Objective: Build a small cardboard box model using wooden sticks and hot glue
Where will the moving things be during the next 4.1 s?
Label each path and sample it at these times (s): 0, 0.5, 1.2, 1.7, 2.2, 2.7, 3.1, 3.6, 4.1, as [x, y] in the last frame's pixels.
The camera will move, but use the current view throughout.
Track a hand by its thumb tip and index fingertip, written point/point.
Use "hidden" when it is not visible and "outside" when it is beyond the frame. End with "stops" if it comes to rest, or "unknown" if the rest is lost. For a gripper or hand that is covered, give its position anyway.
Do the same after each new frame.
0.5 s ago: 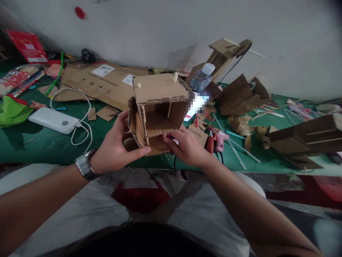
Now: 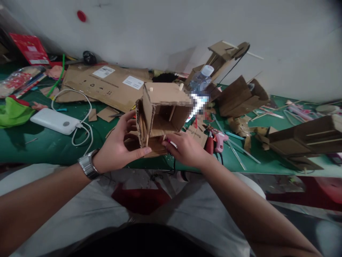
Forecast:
small open cardboard box: [166, 111] [174, 120] [164, 132] [162, 134] [159, 132] [155, 135] [152, 136] stops
thin wooden stick: [173, 112] [177, 126] [171, 127] stops
thin wooden stick: [151, 111] [148, 117] [143, 130] stops
left hand: [151, 148]/[140, 113] [152, 153]/[146, 116] [152, 157]/[148, 121] [150, 158]/[154, 123] [150, 155]/[151, 120] [144, 143]/[147, 128] [144, 144]/[144, 132] [144, 148]/[147, 120] [145, 148]/[146, 116]
right hand: [163, 142]/[163, 145] [185, 141]/[191, 104] [168, 143]/[165, 130] [166, 145]/[162, 134] [166, 149]/[161, 130] [160, 151]/[154, 134] [159, 150]/[151, 139] [155, 153]/[149, 144] [154, 154]/[148, 146]

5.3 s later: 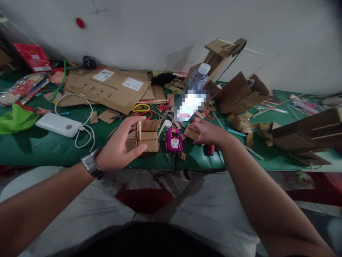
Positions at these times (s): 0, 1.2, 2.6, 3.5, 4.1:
small open cardboard box: [149, 137] [147, 147] stops
left hand: [146, 145]/[146, 118] [147, 135]/[149, 123] [135, 131]/[153, 120] stops

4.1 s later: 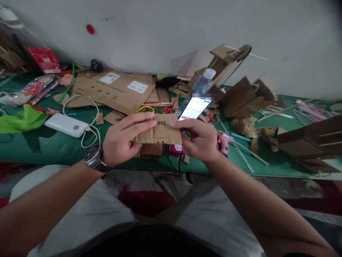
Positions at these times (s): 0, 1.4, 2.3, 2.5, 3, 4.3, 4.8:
left hand: [140, 133]/[159, 123] [142, 132]/[149, 124] [140, 142]/[157, 122] [157, 140]/[166, 121] [176, 146]/[176, 127] [171, 149]/[166, 125] [172, 150]/[164, 126]
right hand: [175, 133]/[169, 127] [175, 128]/[169, 125] [174, 129]/[167, 125] [175, 129]/[167, 126] [168, 134]/[182, 126] [174, 130]/[169, 125] [173, 130]/[174, 116]

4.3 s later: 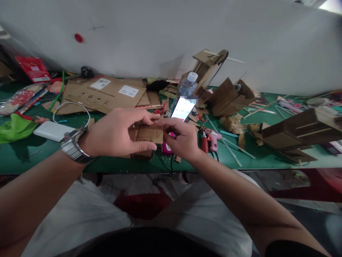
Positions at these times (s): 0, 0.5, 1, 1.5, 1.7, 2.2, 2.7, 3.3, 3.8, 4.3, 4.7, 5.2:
flat printed cardboard piece: [144, 132] [144, 132] [144, 132] [144, 132] [144, 131] [141, 126] [141, 123] [140, 120] [140, 121] [140, 123] stops
left hand: [157, 148]/[152, 126] [158, 149]/[150, 127] [156, 149]/[156, 127] [156, 148]/[164, 124] [156, 146]/[163, 123] [155, 140]/[159, 118] [147, 134]/[158, 114] [147, 130]/[154, 112] [146, 131]/[157, 115] [147, 132]/[157, 117] [146, 133]/[155, 118] [146, 135]/[155, 120]
right hand: [161, 130]/[155, 126] [160, 130]/[159, 118] [157, 134]/[159, 116] [153, 139]/[161, 125] [154, 137]/[161, 136] [147, 153]/[149, 142] [148, 150]/[153, 139] [148, 146]/[150, 138] [157, 132]/[153, 121] [155, 133]/[148, 121] [157, 135]/[148, 127] [154, 132]/[150, 127]

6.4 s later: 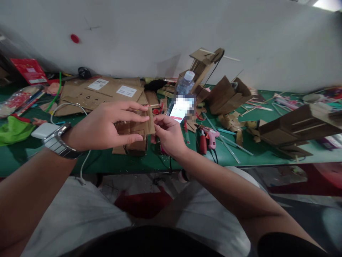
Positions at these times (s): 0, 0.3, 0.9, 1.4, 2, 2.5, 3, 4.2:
small open cardboard box: [136, 146] [136, 146] [136, 146] [136, 146] [136, 146] [136, 146] [136, 146] [145, 142]
flat printed cardboard piece: [136, 125] [135, 123] [137, 123] [137, 125] [137, 125] [138, 125] [139, 124] [99, 95]
left hand: [142, 137]/[151, 121] [142, 136]/[151, 117] [143, 137]/[151, 119] [143, 141]/[153, 121] [142, 140]/[152, 122] [142, 140]/[151, 121] [143, 141]/[154, 119] [79, 84]/[106, 85]
right hand: [147, 121]/[151, 123] [149, 124]/[146, 123] [149, 123]/[148, 124] [149, 121]/[150, 123] [147, 122]/[150, 125] [146, 122]/[149, 125] [146, 124]/[149, 126] [163, 119]/[165, 123]

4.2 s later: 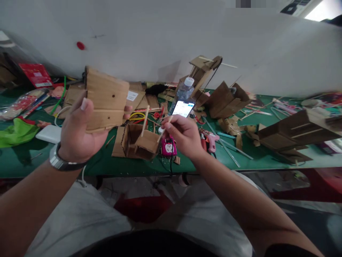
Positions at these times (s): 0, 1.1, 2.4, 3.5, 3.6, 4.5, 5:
small open cardboard box: [147, 145] [159, 147] [147, 145] [149, 149] [147, 146] [152, 148] [154, 152]
flat printed cardboard piece: [106, 101] [133, 151] hidden [126, 152] [124, 150] [130, 158] [132, 158]
thin wooden stick: [164, 130] [204, 136] [177, 150] [173, 154] [173, 150] [172, 151] [152, 158]
thin wooden stick: [145, 121] [199, 126] [191, 117] [178, 132] [175, 129] [178, 132] hidden
left hand: [89, 92]/[111, 92] [139, 157]/[136, 130] unknown
right hand: [164, 123]/[166, 127] [198, 136]/[192, 136] [193, 146]/[183, 151] [199, 125]/[189, 120] [192, 136]/[197, 114] [167, 163]/[183, 164] [158, 169]/[160, 139]

